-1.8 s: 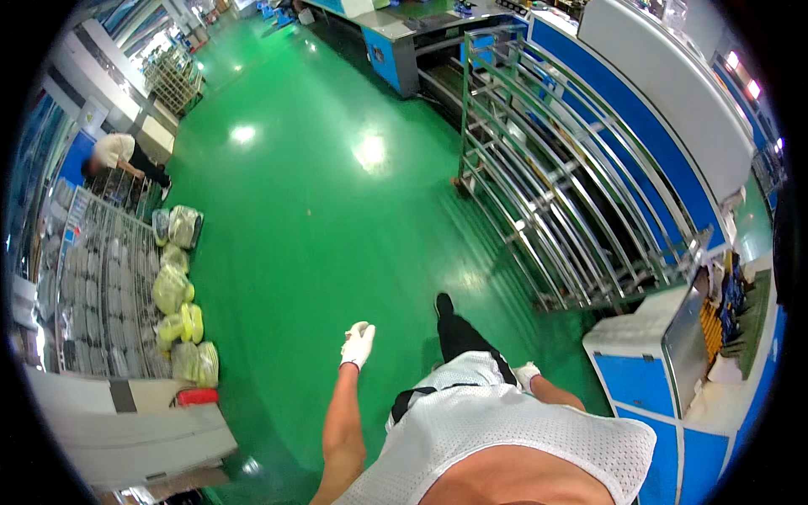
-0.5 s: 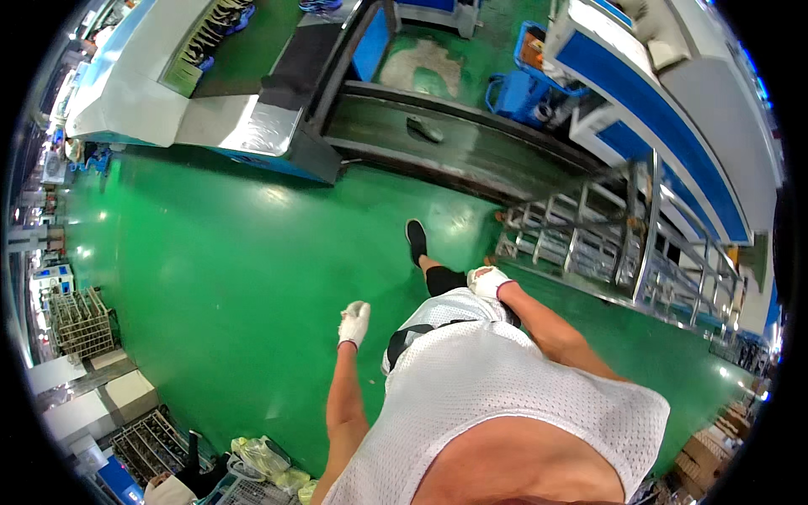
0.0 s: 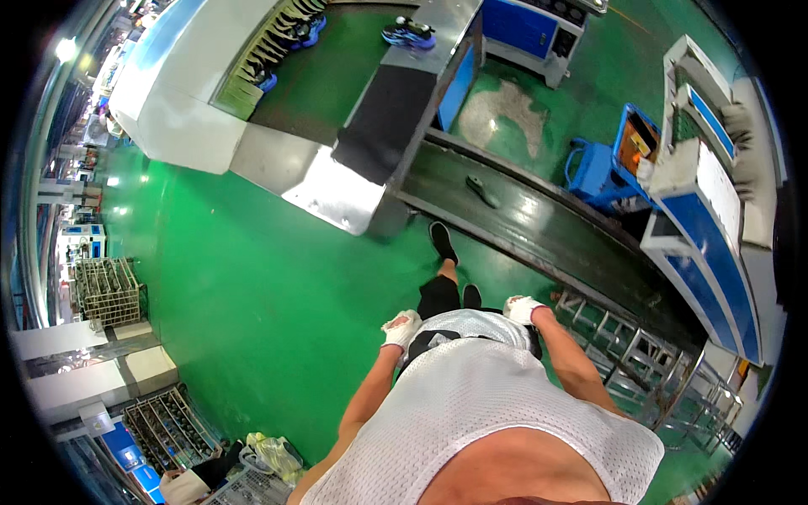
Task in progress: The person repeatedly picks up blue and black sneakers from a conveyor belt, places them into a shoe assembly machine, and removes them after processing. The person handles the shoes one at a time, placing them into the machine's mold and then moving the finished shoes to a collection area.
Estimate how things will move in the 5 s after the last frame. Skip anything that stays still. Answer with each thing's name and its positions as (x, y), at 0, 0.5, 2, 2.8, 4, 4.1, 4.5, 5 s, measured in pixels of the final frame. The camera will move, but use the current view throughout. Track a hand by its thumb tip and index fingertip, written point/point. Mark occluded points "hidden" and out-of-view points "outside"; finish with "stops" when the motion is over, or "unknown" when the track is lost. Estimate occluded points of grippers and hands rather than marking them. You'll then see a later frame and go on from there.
black and blue sneaker: (307, 33) (307, 33) (307, 33) (315, 26) outside outside outside outside
left hand: (420, 320)/(415, 319) (412, 241)/(410, 240) (426, 38)/(400, 31) (319, 28)/(305, 24) outside outside outside outside
right hand: (507, 315)/(509, 312) (539, 168)/(545, 167) (576, 94)/(579, 99) (550, 17)/(556, 25) outside outside outside outside

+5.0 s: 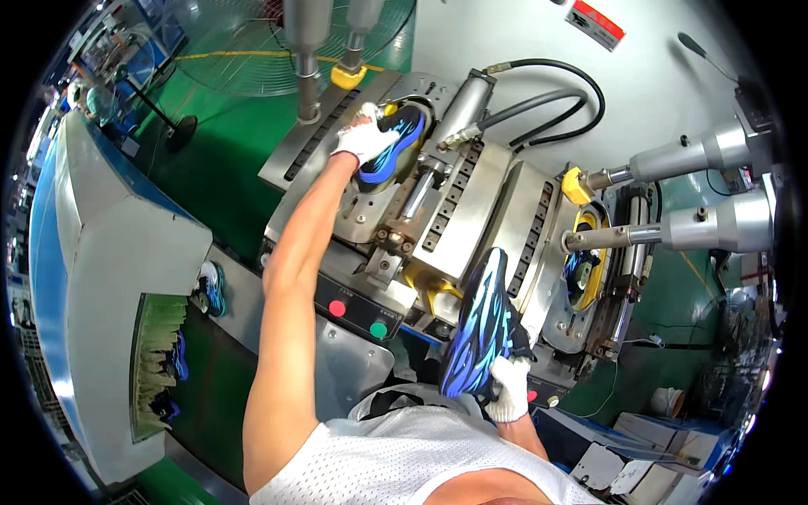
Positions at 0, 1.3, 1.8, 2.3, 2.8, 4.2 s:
black and blue sneaker: (482, 324) (448, 113) (381, 156) (381, 156) hidden hidden
black and blue sneaker: (390, 145) (305, 419) (295, 419) (297, 432) stops
black and blue sneaker: (165, 407) (165, 407) (165, 407) (165, 407) (179, 411) (580, 432)
left hand: (394, 134)/(373, 116) (314, 428)/(300, 436) (313, 422)/(296, 427) (207, 421)/(195, 421) (175, 413)/(172, 413) (584, 261)/(574, 234)
right hand: (493, 358)/(497, 325) (412, 109)/(412, 115) (369, 271)/(367, 228) (413, 365)/(396, 335) (457, 407)/(470, 384) (563, 452)/(563, 438)

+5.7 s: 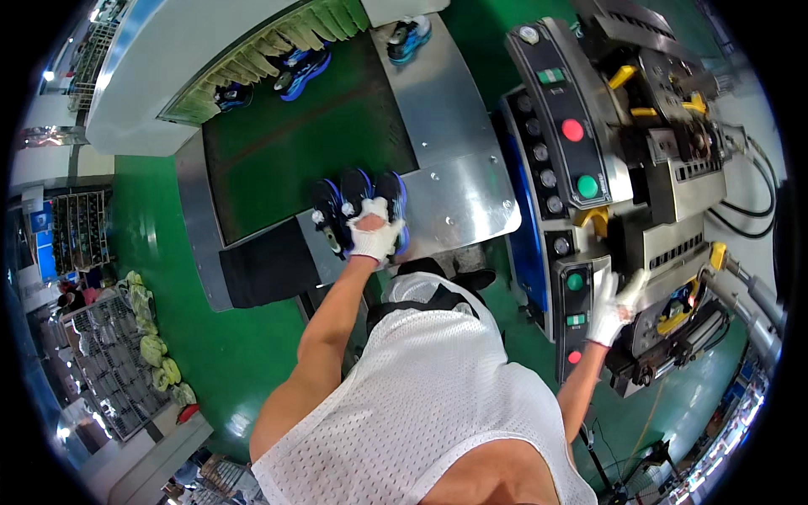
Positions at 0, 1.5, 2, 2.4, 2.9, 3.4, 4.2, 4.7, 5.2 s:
black and blue sneaker: (303, 73) (442, 211) (614, 252) (582, 230) (547, 204) (521, 217) (544, 216) (522, 215) (600, 235)
left hand: (403, 222)/(385, 205) (456, 198)/(475, 169) (367, 166)/(356, 153) (336, 158)/(325, 151) (365, 191)/(351, 179) (406, 207)/(398, 176) (496, 173)/(493, 151) (531, 171)/(543, 178) (612, 141)/(623, 127)
right hand: (613, 275)/(643, 274) (511, 235)/(491, 210) (625, 302)/(603, 244) (602, 285)/(579, 232) (578, 266)/(556, 220) (544, 254)/(538, 249) (557, 257)/(554, 235) (533, 253)/(551, 229) (600, 273)/(595, 260)

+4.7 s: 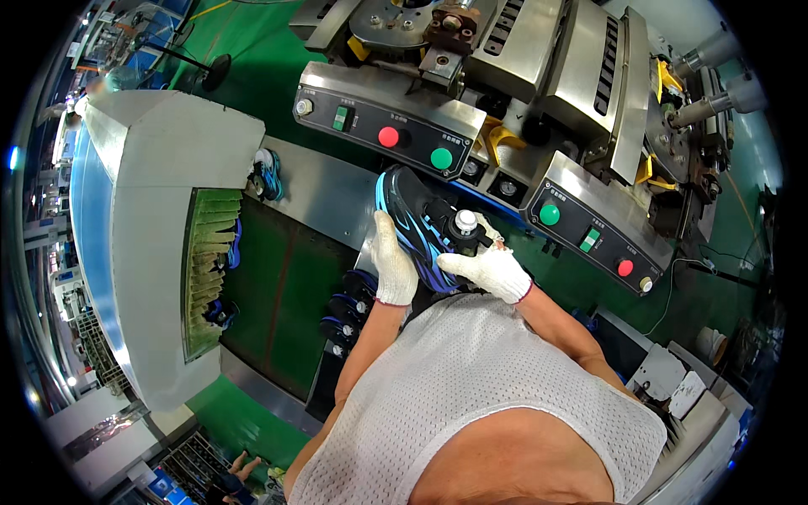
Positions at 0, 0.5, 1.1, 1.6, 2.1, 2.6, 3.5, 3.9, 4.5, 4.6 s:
black and blue sneaker: hidden outside (438, 4) outside (357, 236) (371, 266) (363, 263) stops
black and blue sneaker: (423, 230) (480, 183) (533, 182) (509, 126) (458, 15) (452, 15) (406, 14) hidden hidden hidden
white, black and turquoise sneaker: (222, 314) (222, 314) (222, 314) (222, 314) (222, 314) (222, 314) (222, 314) (234, 318) (353, 259) (401, 248)
left hand: (379, 211)/(402, 194) (395, 120)/(394, 94) (441, 21)/(421, 4) (386, 18)/(360, 2) (361, 252)/(343, 250) (385, 271)/(366, 274) (259, 308)/(248, 320) (232, 319)/(227, 321) (388, 276)/(383, 261) (438, 278)/(440, 261)
right hand: (439, 260)/(449, 217) (500, 220)/(494, 207) (539, 232)/(538, 211) (519, 158)/(519, 144) outside (431, 6)/(440, 7) (468, 174)/(467, 131) (500, 249)/(503, 215) (402, 282)/(399, 240) (435, 274)/(444, 231)

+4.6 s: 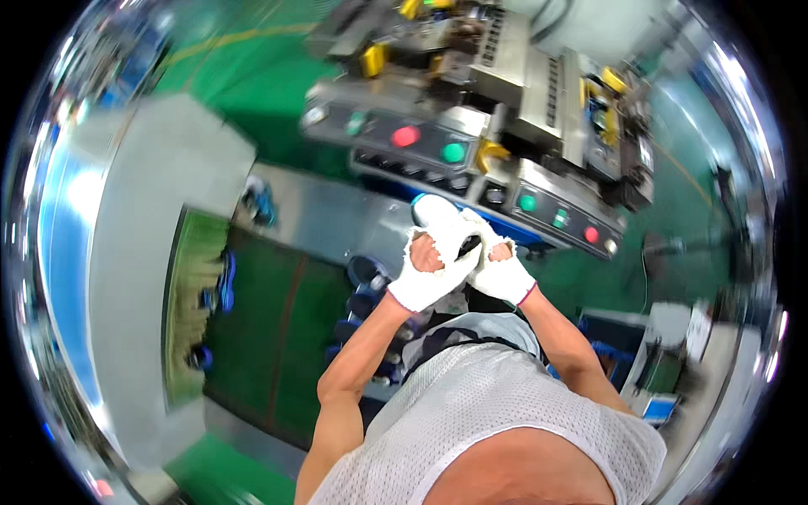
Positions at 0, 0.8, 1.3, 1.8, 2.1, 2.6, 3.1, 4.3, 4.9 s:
black and blue sneaker: (367, 273) (367, 273) (367, 273) (367, 273) (367, 273) (373, 282) (375, 273) (677, 364) hidden
black and blue sneaker: hidden (587, 123) (605, 121) (452, 268) (397, 264) (405, 266) (402, 261) (645, 428) hidden
white, black and turquoise sneaker: (441, 223) (664, 243) (651, 189) (583, 113) (595, 105) hidden hidden hidden hidden
left hand: (473, 254)/(475, 235) (596, 122)/(577, 102) (601, 120)/(582, 106) (446, 279)/(417, 263) (412, 268)/(383, 276) (402, 295)/(372, 294) (399, 283)/(373, 282) (664, 381)/(670, 365) (371, 266)/(363, 265)
right hand: (459, 264)/(464, 219) (649, 268)/(638, 254) (639, 211)/(642, 203) (575, 108)/(581, 117) (582, 103)/(585, 100) (494, 238)/(491, 197) (416, 275)/(430, 267) (642, 426)/(641, 442) (550, 296)/(552, 287)

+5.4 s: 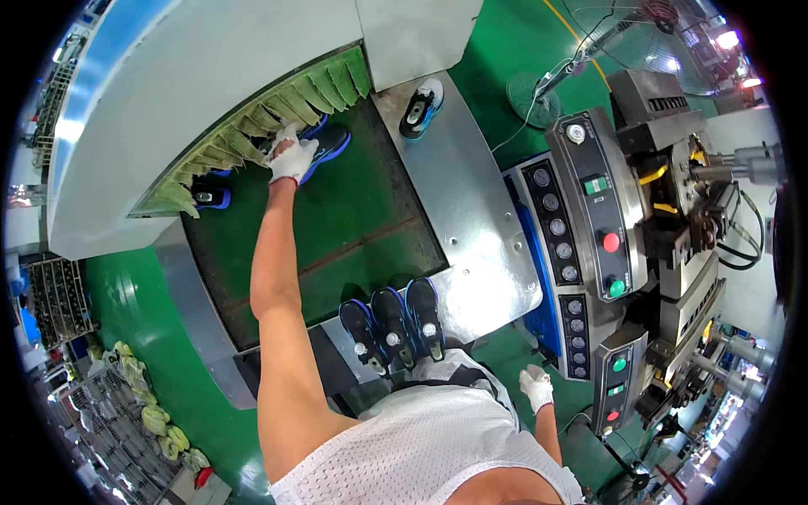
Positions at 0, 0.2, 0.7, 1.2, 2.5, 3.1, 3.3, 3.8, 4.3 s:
black and blue sneaker: hidden hidden hidden (724, 213) (681, 178) (696, 187) (690, 213) (485, 283) (471, 294)
black and blue sneaker: (317, 150) (317, 149) (411, 246) (563, 325) (621, 341) (629, 322) (668, 242) (645, 168) (632, 153)
left hand: (315, 147)/(298, 128) (319, 167)/(307, 150) (389, 247)/(378, 235) (549, 305)/(549, 275) (652, 178)/(662, 154) (680, 175)/(679, 143) (632, 197)/(638, 166) (453, 300)/(438, 288) (448, 301)/(424, 291)
right hand: (523, 373)/(529, 366) (525, 361)/(532, 354) (512, 330)/(510, 320) (596, 344)/(584, 331) (618, 379)/(623, 344) (618, 353)/(621, 342) (670, 268)/(666, 257) (654, 150)/(661, 154) (636, 140)/(639, 142)

